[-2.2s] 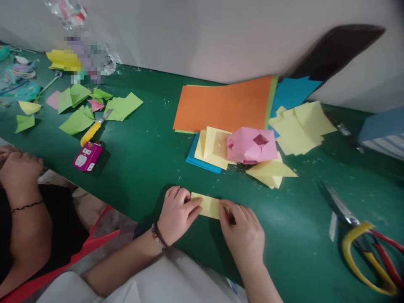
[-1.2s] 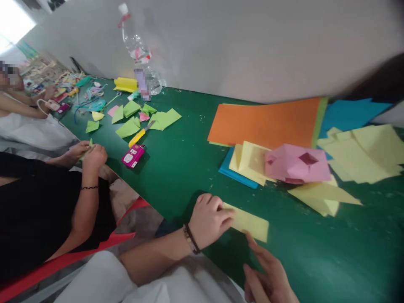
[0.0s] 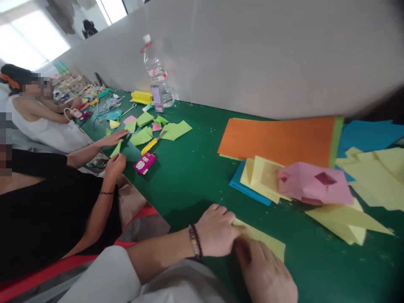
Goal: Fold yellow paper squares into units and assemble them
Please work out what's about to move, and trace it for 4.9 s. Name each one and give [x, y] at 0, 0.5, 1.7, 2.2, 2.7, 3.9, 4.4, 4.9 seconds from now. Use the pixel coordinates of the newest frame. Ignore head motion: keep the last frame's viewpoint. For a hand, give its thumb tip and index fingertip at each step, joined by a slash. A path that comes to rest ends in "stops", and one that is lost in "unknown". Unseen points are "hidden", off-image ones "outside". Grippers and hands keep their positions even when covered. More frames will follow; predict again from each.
small pale yellow paper square: [258, 237] [258, 238] [258, 245] [266, 231] [245, 237] [253, 234] stops
left hand: [234, 237]/[246, 229] [232, 233]/[234, 231] [235, 232]/[250, 229] [235, 224]/[250, 208] [221, 225]/[233, 237] [238, 223]/[241, 217] [238, 227]/[251, 225] [239, 225]/[249, 224]
right hand: [239, 242]/[243, 246] [231, 235]/[235, 242] [287, 251]/[285, 250] [281, 257]/[282, 259] [274, 267]/[256, 249] [270, 235]/[272, 238] [272, 237]/[269, 234] [272, 237]/[269, 234]

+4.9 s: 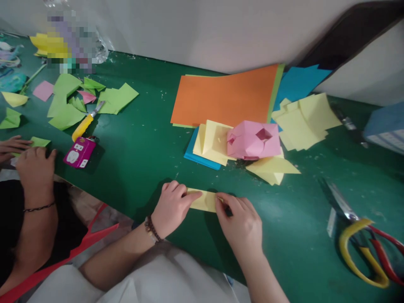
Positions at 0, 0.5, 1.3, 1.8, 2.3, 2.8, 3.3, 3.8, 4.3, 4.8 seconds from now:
right hand: [220, 198]/[217, 196] [219, 198]/[217, 197] [220, 198]/[222, 191] [224, 209]/[228, 200] [195, 241]/[197, 223] [216, 243]/[222, 230] [209, 211]/[208, 214] [185, 208]/[184, 216] [224, 199]/[228, 191] [227, 201]/[229, 195]

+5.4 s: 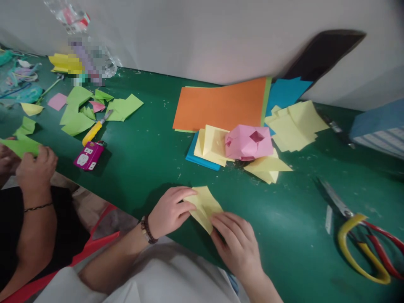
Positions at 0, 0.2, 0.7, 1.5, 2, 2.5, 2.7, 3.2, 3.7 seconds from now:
small pale yellow paper square: [204, 207] [204, 204] [208, 203] [208, 200] [208, 199] [208, 199] [208, 198] [209, 202] [209, 204]
left hand: [190, 206]/[195, 210] [186, 209]/[193, 211] [196, 217]/[201, 211] [197, 236]/[204, 217] [198, 233]/[202, 213] [197, 232]/[201, 213] stops
right hand: [213, 225]/[208, 220] [214, 226]/[207, 223] [214, 225]/[208, 222] [212, 215]/[210, 211] [212, 214]/[210, 209] [212, 214]/[208, 208] [212, 215]/[207, 208] [226, 228]/[221, 217] [205, 242]/[202, 225]

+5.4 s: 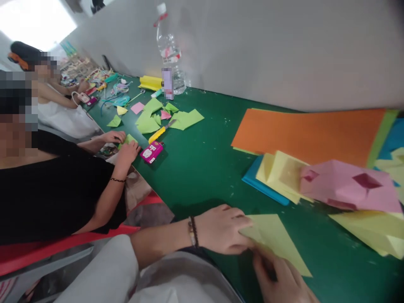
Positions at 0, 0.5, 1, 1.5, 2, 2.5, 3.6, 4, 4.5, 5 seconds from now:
small pale yellow paper square: [271, 239] [269, 238] [268, 235] [272, 245] [264, 246] [265, 242] [261, 236] stops
left hand: [247, 247]/[247, 243] [235, 229]/[254, 243] [235, 229]/[254, 243] [251, 239]/[251, 238] [246, 266]/[251, 258] [240, 269]/[249, 261] [242, 278]/[257, 266] stops

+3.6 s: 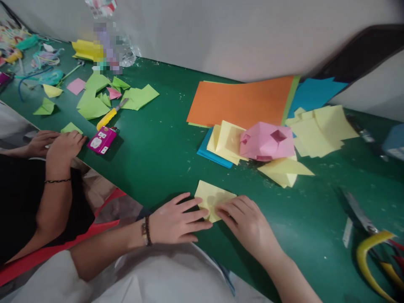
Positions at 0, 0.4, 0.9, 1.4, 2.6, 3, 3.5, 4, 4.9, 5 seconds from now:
small pale yellow paper square: [213, 200] [212, 200] [213, 200] [213, 200] [215, 202] [215, 201] [216, 202] [214, 209] [212, 206] [212, 205]
left hand: [199, 239]/[211, 225] [198, 240]/[209, 225] [198, 240]/[210, 225] [198, 239]/[210, 225] [201, 245]/[210, 225] [202, 246]/[215, 216] [200, 245]/[213, 221] [196, 236]/[205, 214] [191, 244]/[203, 221] [192, 244]/[207, 223]
right hand: [220, 209]/[218, 210] [220, 208]/[217, 210] [219, 207]/[217, 210] [220, 208]/[217, 209] [241, 233]/[244, 228] [225, 218]/[224, 223] [247, 213]/[241, 203] [231, 229]/[220, 225] [221, 214]/[214, 215] [221, 214]/[214, 214]

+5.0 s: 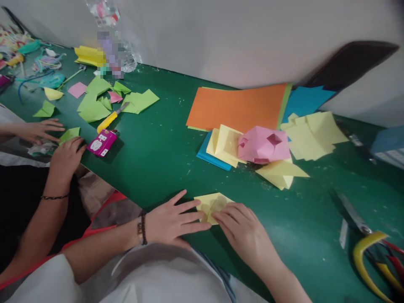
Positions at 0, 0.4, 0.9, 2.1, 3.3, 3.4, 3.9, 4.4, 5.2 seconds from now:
left hand: [193, 248]/[208, 226] [193, 254]/[207, 229] [193, 255]/[208, 226] [192, 254]/[207, 227] [194, 249]/[207, 226] [194, 250]/[208, 226] [193, 253]/[212, 225] [194, 253]/[210, 216] [193, 253]/[206, 228]
right hand: [222, 216]/[214, 217] [221, 216]/[214, 215] [222, 216]/[214, 215] [220, 218]/[214, 215] [214, 254]/[211, 238] [219, 250]/[217, 237] [229, 229]/[228, 228] [207, 228]/[207, 237] [238, 218]/[234, 212]

